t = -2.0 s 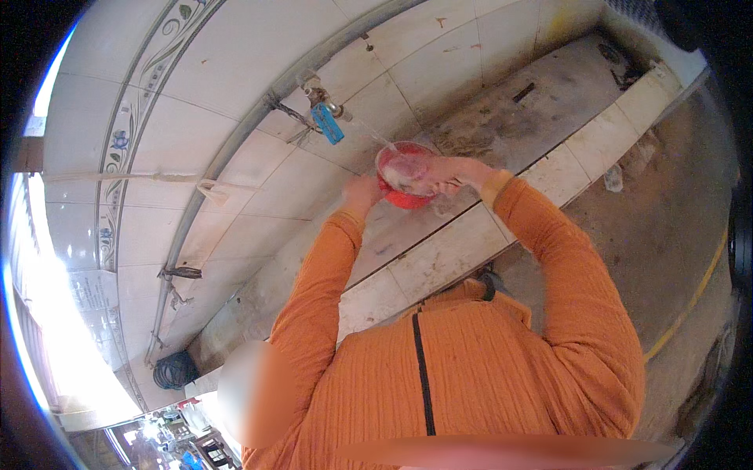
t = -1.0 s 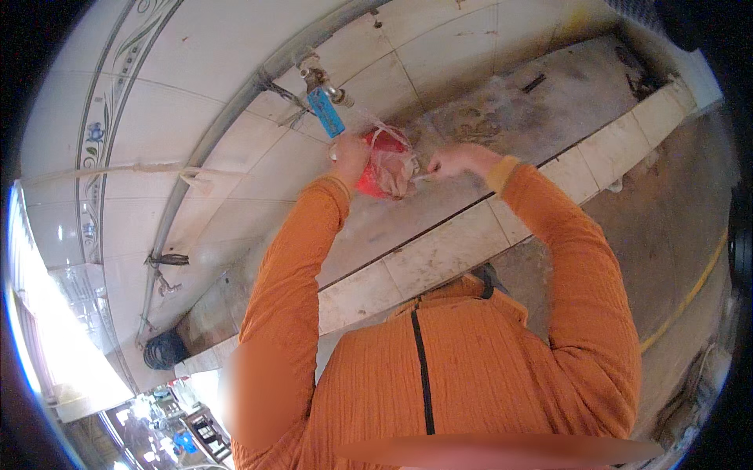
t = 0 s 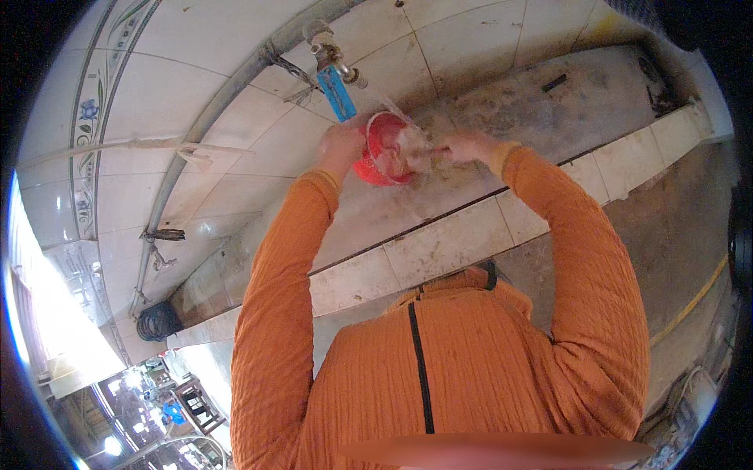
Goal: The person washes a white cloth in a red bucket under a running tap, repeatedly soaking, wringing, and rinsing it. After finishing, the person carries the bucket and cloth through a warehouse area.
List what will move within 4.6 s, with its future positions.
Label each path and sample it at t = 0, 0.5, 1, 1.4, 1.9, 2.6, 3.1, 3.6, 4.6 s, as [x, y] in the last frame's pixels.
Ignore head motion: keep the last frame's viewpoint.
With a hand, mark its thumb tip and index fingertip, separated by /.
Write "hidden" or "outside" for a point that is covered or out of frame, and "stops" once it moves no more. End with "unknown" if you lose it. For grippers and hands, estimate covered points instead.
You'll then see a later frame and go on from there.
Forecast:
red plastic scoop bucket with handle: [385, 149] [386, 154] [381, 161] [388, 153] [401, 147] [423, 141] stops
white cloth: [406, 149] [404, 171] [394, 174] [387, 139] [399, 145] [422, 140] [429, 124] [428, 134] [425, 141]
wooden-handled knife: [435, 150] [417, 186] [400, 189] [406, 155] [415, 149] [438, 148] [445, 124] [441, 142] [441, 126]
left hand: [353, 148]/[350, 145] [356, 145]/[352, 144] [353, 149]/[350, 145] [368, 130]/[368, 125] [377, 173]/[366, 168] [390, 138]/[387, 139] [385, 135]/[380, 136] [389, 137]/[385, 139] [395, 135]/[389, 129]
right hand: [439, 163]/[433, 155] [431, 183]/[421, 180] [410, 187]/[401, 181] [406, 158]/[404, 146] [414, 163]/[421, 157] [440, 154]/[435, 149] [437, 141]/[435, 135] [436, 153]/[438, 147] [444, 132]/[444, 130]

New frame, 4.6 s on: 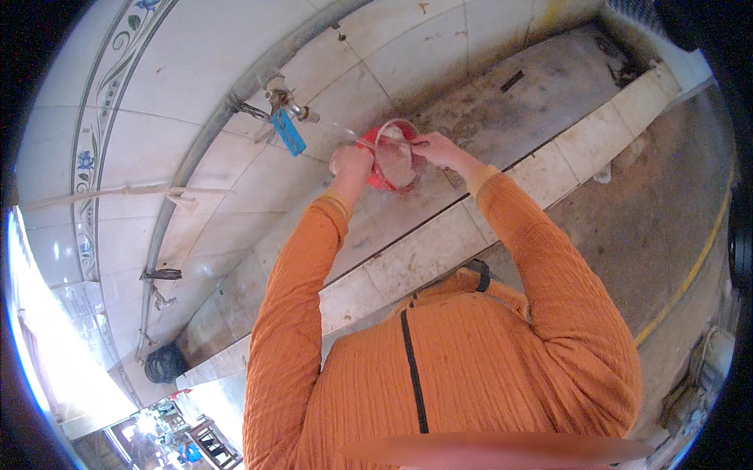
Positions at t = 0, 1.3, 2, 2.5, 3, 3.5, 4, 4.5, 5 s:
red plastic scoop bucket with handle: [392, 155] [375, 163] stops
white cloth: [394, 159] [395, 161] hidden hidden hidden [370, 157] [365, 171] stops
wooden-handled knife: [407, 142] [404, 172] hidden hidden hidden [411, 175] [402, 199] [357, 168] [314, 200]
left hand: [365, 157]/[360, 152] [373, 144]/[375, 147] [359, 115]/[376, 109] [341, 134]/[359, 126] [363, 120]/[369, 121] [399, 160]/[395, 156] [394, 172]/[382, 155] [360, 167]/[353, 152] [313, 231]/[309, 226]
right hand: [410, 147]/[412, 146] [386, 156]/[386, 162] [352, 125]/[349, 134] [323, 113]/[321, 110] [385, 131]/[375, 136] [416, 182]/[415, 168] [389, 183]/[393, 178] [387, 181]/[384, 180] [399, 172]/[403, 165]

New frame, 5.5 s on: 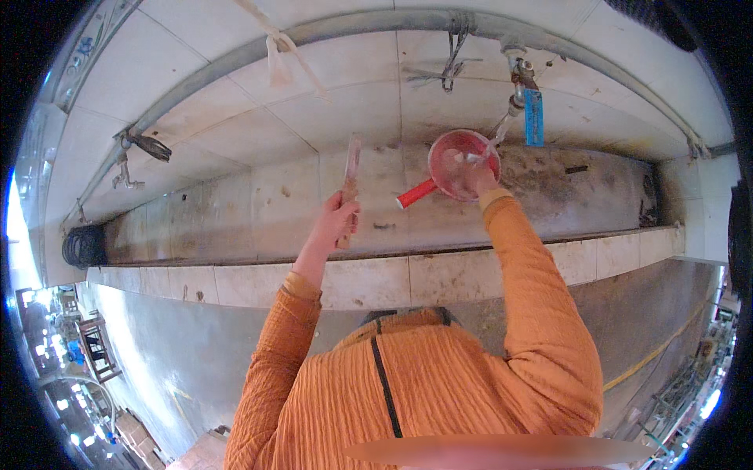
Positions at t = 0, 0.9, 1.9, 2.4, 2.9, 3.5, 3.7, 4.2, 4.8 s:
red plastic scoop bucket with handle: [462, 164] [462, 164] [132, 249] [135, 255] [204, 237] [470, 174] [460, 168] [469, 172] [469, 172]
white cloth: [460, 164] [374, 183] [124, 267] [122, 268] [167, 232] [306, 193] [332, 194] [424, 162] [465, 169]
wooden-handled knife: [351, 182] [332, 154] [97, 273] [100, 267] [134, 215] [266, 174] [302, 172] [402, 155] [426, 188]
left hand: [357, 206]/[357, 196] [346, 186]/[339, 181] [115, 273]/[117, 274] [116, 267]/[117, 270] [153, 230]/[152, 230] [281, 191]/[278, 188] [316, 192]/[310, 188] [402, 180]/[396, 174] [455, 167]/[451, 165]
right hand: [466, 165]/[465, 158] [402, 184]/[398, 186] [178, 268]/[182, 266] [161, 254]/[159, 256] [238, 245]/[243, 251] [429, 178]/[427, 177] [420, 184]/[428, 184] [429, 179]/[433, 167] [456, 174]/[446, 177]

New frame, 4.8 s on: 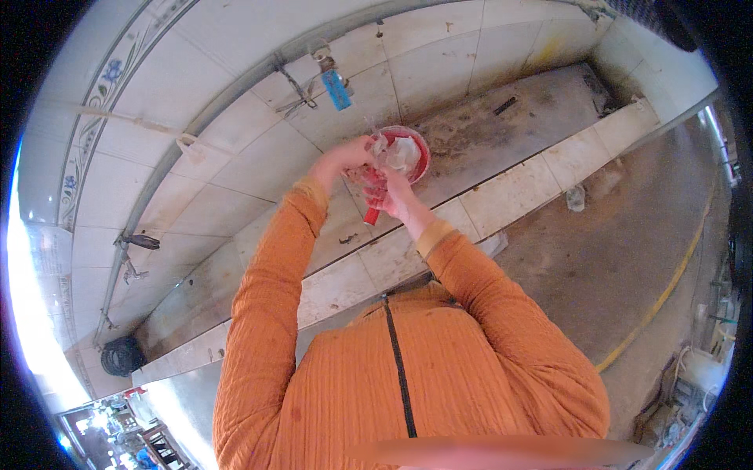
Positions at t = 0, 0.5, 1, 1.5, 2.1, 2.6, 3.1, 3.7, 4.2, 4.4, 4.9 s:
white cloth: [400, 154] [400, 154] [400, 154] [400, 154] [400, 154] [400, 154] [400, 154] [393, 165] [395, 166] [381, 161] [390, 154]
wooden-handled knife: [350, 185] [377, 199] [377, 199] [377, 199] [377, 199] [377, 199] [382, 189] [396, 170] [396, 167] stops
left hand: [376, 157]/[375, 157] [354, 113]/[359, 124] [350, 119]/[351, 123] [370, 111]/[367, 112] [365, 127]/[368, 133] [355, 112]/[359, 119] [379, 205]/[376, 213] [377, 207]/[372, 210] [392, 188]/[385, 197] [389, 188]/[383, 193] [390, 188]/[382, 190]
right hand: [378, 163]/[372, 169] [362, 118]/[356, 123] [348, 117]/[335, 120] [373, 98]/[347, 109] [360, 156]/[361, 146] [370, 109]/[379, 113] [382, 185]/[387, 173] [396, 172]/[410, 165] [435, 166]/[438, 164] [401, 157]/[406, 156] [414, 166]/[417, 163]

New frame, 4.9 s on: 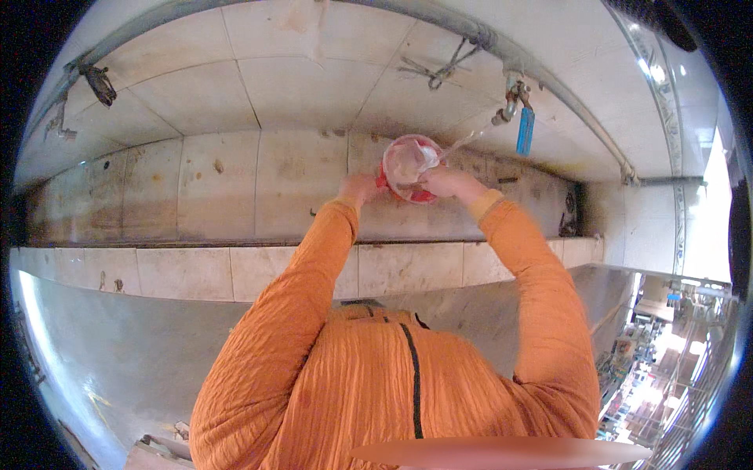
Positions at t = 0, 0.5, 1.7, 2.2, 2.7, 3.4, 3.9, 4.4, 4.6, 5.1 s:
red plastic scoop bucket with handle: [413, 168] [417, 177] [422, 174] [425, 174] [425, 174] [425, 174] [414, 172] [415, 171] [394, 163] [359, 113]
white cloth: [408, 162] [412, 188] [414, 168] hidden hidden [411, 179] [408, 172] [410, 159] [404, 163] hidden
wooden-handled knife: [421, 179] [426, 184] [434, 167] [466, 179] [463, 166] [459, 151] [425, 184] [430, 186] [427, 183] [436, 164]
left hand: [386, 190]/[372, 184] [388, 194]/[373, 186] [396, 194]/[383, 188] [458, 147]/[453, 146] [463, 177]/[464, 165] [429, 129]/[433, 143] [382, 194]/[366, 190] [375, 198]/[369, 195] [345, 184]/[343, 174] [295, 170]/[288, 155]
right hand: [426, 189]/[426, 186] [428, 188]/[431, 188] [435, 168]/[446, 174] [465, 186]/[475, 198] [423, 162]/[433, 154] [438, 156]/[432, 157] [436, 196]/[430, 190] [431, 195]/[430, 186] [424, 193]/[426, 181] [422, 172]/[430, 156]

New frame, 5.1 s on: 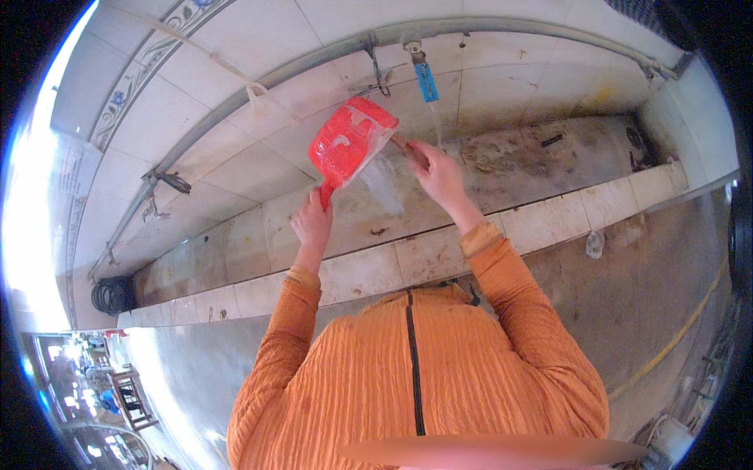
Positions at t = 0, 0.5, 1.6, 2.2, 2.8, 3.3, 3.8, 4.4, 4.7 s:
red plastic scoop bucket with handle: [352, 141] [340, 148] [308, 185] [258, 263] [281, 402] [311, 437] [316, 456] outside outside
white cloth: hidden hidden [325, 185] [278, 254] [287, 390] [320, 426] [324, 451] outside outside
wooden-handled knife: [408, 149] [402, 155] hidden [413, 133] [399, 148] [322, 105] [280, 260] [259, 329] [254, 350]
left hand: [328, 201]/[318, 192] [311, 207]/[303, 197] [336, 223]/[336, 228] [295, 302]/[301, 305] [321, 408]/[327, 408] [359, 431]/[361, 431] [354, 454]/[356, 455] outside outside
right hand: [414, 161]/[416, 145] [405, 167]/[407, 150] [406, 124]/[400, 116] [420, 137]/[425, 145] [433, 133]/[432, 126] [346, 85]/[348, 78] [293, 245]/[294, 239] [372, 327]/[385, 325] [256, 351]/[265, 348]

